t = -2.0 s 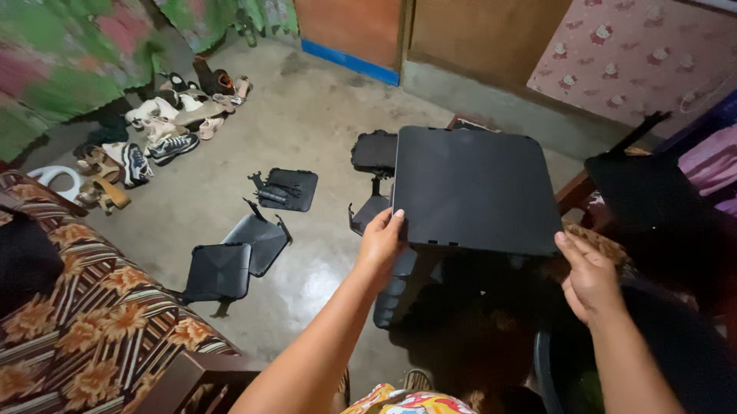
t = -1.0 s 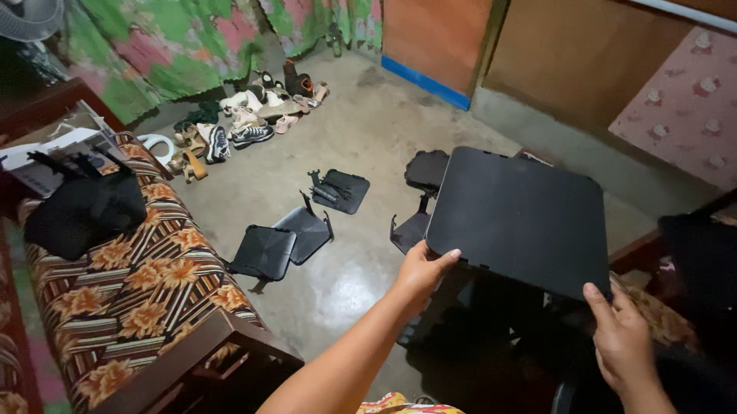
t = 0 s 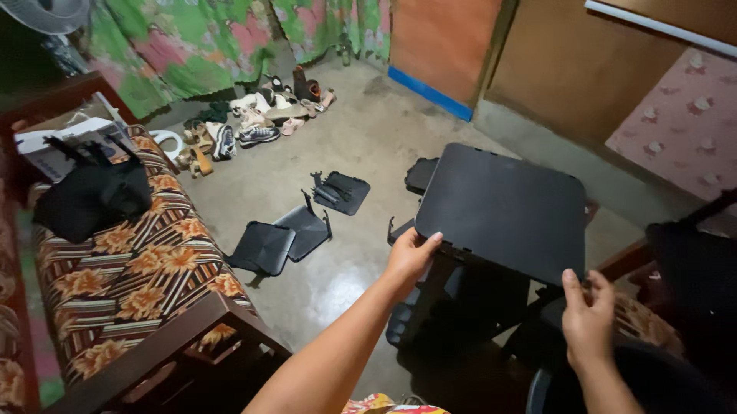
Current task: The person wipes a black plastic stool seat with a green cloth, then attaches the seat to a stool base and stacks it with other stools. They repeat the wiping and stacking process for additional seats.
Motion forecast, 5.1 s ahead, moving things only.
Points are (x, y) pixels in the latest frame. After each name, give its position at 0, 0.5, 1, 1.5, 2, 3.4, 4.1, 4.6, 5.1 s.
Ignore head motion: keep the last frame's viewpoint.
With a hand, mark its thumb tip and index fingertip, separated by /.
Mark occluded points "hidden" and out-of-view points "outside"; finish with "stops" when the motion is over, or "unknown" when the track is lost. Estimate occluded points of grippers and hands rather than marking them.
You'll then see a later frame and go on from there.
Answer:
black plastic tiered rack of stacked seats: (493, 243) (506, 237) (524, 227) (525, 234) (531, 242) (526, 238) stops
left hand: (440, 233)/(441, 230) (460, 235)/(459, 232) (470, 242)/(468, 243) (475, 253)/(478, 244) (480, 255)/(481, 248) (478, 244)/(479, 243) (477, 250)/(479, 245) stops
right hand: (571, 272)/(586, 270) (491, 268)/(483, 266) (519, 250)/(518, 258) (523, 259)/(518, 270) (548, 264)/(543, 261) (539, 257)/(531, 262) (543, 258)/(532, 267) (542, 258)/(530, 264) (539, 259)/(527, 270)

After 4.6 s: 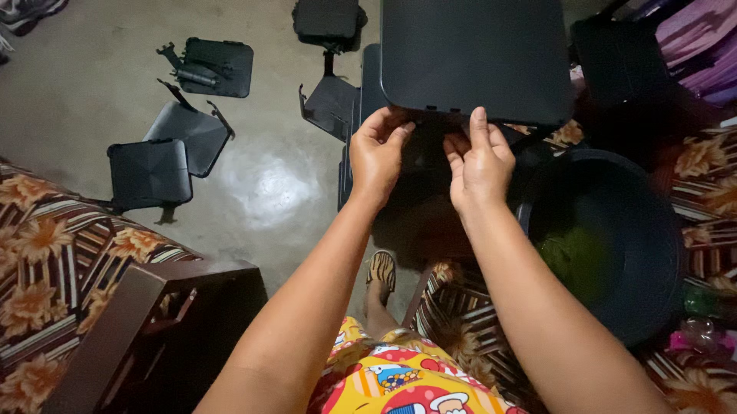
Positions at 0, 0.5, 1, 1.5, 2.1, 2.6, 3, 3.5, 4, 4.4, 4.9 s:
black plastic tiered rack of stacked seats: (463, 92) (461, 93) (464, 92) (448, 92) (394, 111) (347, 104) (324, 109) (301, 117) (295, 151) (288, 156) (276, 180)
left hand: (407, 127)/(407, 109) (408, 126)/(409, 114) (417, 104)/(414, 112) (398, 118)/(380, 131) (446, 154)/(448, 160) (372, 137)/(386, 147) (369, 141)/(366, 162) (329, 156)/(335, 156) (256, 194)/(266, 202) (273, 178)/(194, 120) (301, 143)/(320, 83)
right hand: (482, 112)/(469, 122) (479, 113)/(467, 130) (473, 113)/(465, 128) (543, 136)/(547, 130) (491, 146)/(473, 134) (442, 144)/(426, 130) (396, 134)/(387, 146) (391, 133)/(387, 125) (371, 111)/(376, 68) (356, 126)/(356, 89) (331, 154)/(329, 104)

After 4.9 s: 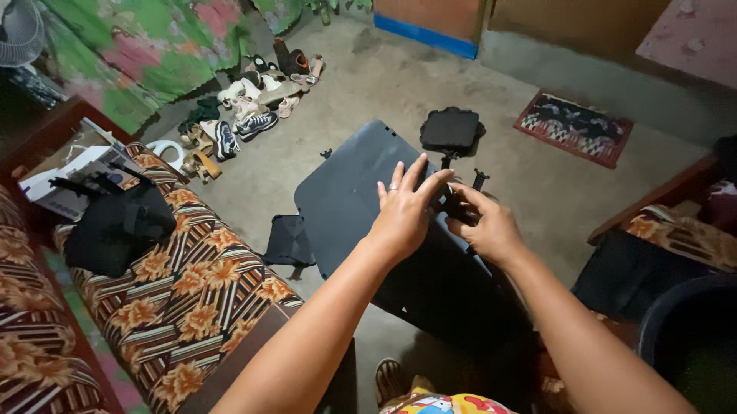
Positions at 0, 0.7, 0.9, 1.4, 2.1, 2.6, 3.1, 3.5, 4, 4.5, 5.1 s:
black plastic tiered rack of stacked seats: (403, 236) (401, 239) (401, 240) (396, 245) (405, 283) (401, 286) stops
left hand: (427, 211)/(451, 171) (418, 217)/(443, 172) (416, 217)/(443, 174) (421, 230)/(440, 176) (420, 173)/(388, 159) (408, 170)/(387, 165) (401, 169)/(386, 165) (399, 171)/(387, 168) stops
right hand: (448, 223)/(452, 185) (447, 224)/(451, 189) (446, 224)/(448, 189) (458, 215)/(446, 192) (455, 254)/(448, 250) (431, 224)/(418, 183) (435, 225)/(419, 189) (432, 227)/(417, 189) (431, 229)/(414, 193) (424, 219)/(413, 201) (423, 222)/(410, 203)

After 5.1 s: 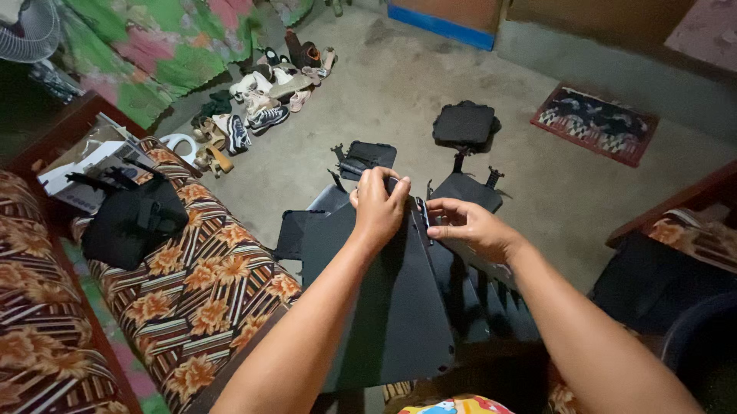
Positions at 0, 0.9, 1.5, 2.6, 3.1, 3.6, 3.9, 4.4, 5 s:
black plastic tiered rack of stacked seats: (405, 294) (401, 291) (400, 291) (391, 295) stops
left hand: (406, 181)/(395, 179) (411, 180)/(407, 180) (413, 186)/(409, 186) (409, 272)/(382, 203) (407, 272)/(381, 204) (405, 271)/(383, 204) (404, 270)/(383, 204) (404, 273)/(387, 207) (402, 267)/(381, 205)
right hand: (431, 232)/(418, 212) (429, 210)/(416, 210) (427, 207)/(414, 213) (413, 216)/(402, 217) (415, 216)/(402, 218) (413, 218)/(399, 220) (410, 224)/(396, 224) (407, 243)/(399, 242) (415, 261)/(401, 240)

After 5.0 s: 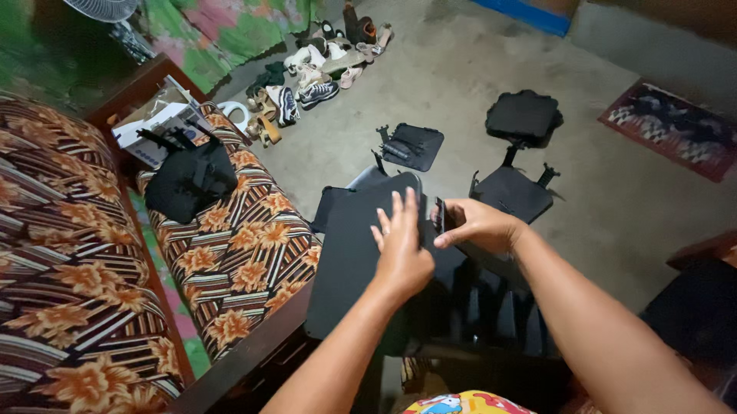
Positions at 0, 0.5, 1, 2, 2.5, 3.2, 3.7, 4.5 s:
black plastic tiered rack of stacked seats: (404, 276) (406, 276) (409, 276) (425, 258) (448, 230) (535, 188) (567, 176) (601, 144)
left hand: (423, 249)/(408, 186) (423, 252)/(415, 189) (427, 254)/(420, 191) (454, 285)/(449, 220) (488, 222)/(461, 174) (444, 194)/(451, 195) (524, 208)/(517, 210) (523, 142)/(500, 146)
right hand: (437, 244)/(426, 223) (434, 229)/(420, 222) (439, 215)/(429, 222) (473, 195)/(459, 195) (498, 245)/(495, 226) (641, 159)/(619, 160) (690, 136)/(730, 119) (687, 189)/(712, 161)

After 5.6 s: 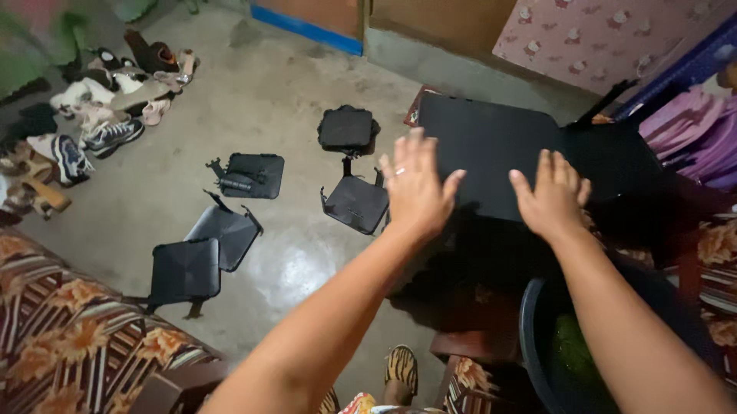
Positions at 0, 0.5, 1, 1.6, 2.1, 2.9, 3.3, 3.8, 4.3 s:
black plastic tiered rack of stacked seats: (480, 184) (477, 175) (471, 167) (472, 166) (450, 169) (396, 145) (397, 134) (384, 85) (317, 10)
left hand: (459, 176)/(427, 143) (474, 174)/(454, 138) (476, 163)/(452, 127) (419, 148)/(380, 112) (386, 178)/(345, 115) (352, 119)/(334, 120) (344, 114)/(341, 124) (321, 63)/(308, 77) outside/(259, 16)
right hand: (515, 176)/(549, 150) (483, 173)/(523, 145) (490, 116)/(511, 93) (536, 167)/(559, 163) (501, 183)/(524, 176) (452, 107)/(466, 113) (455, 98)/(458, 100) (450, 23)/(451, 31) outside

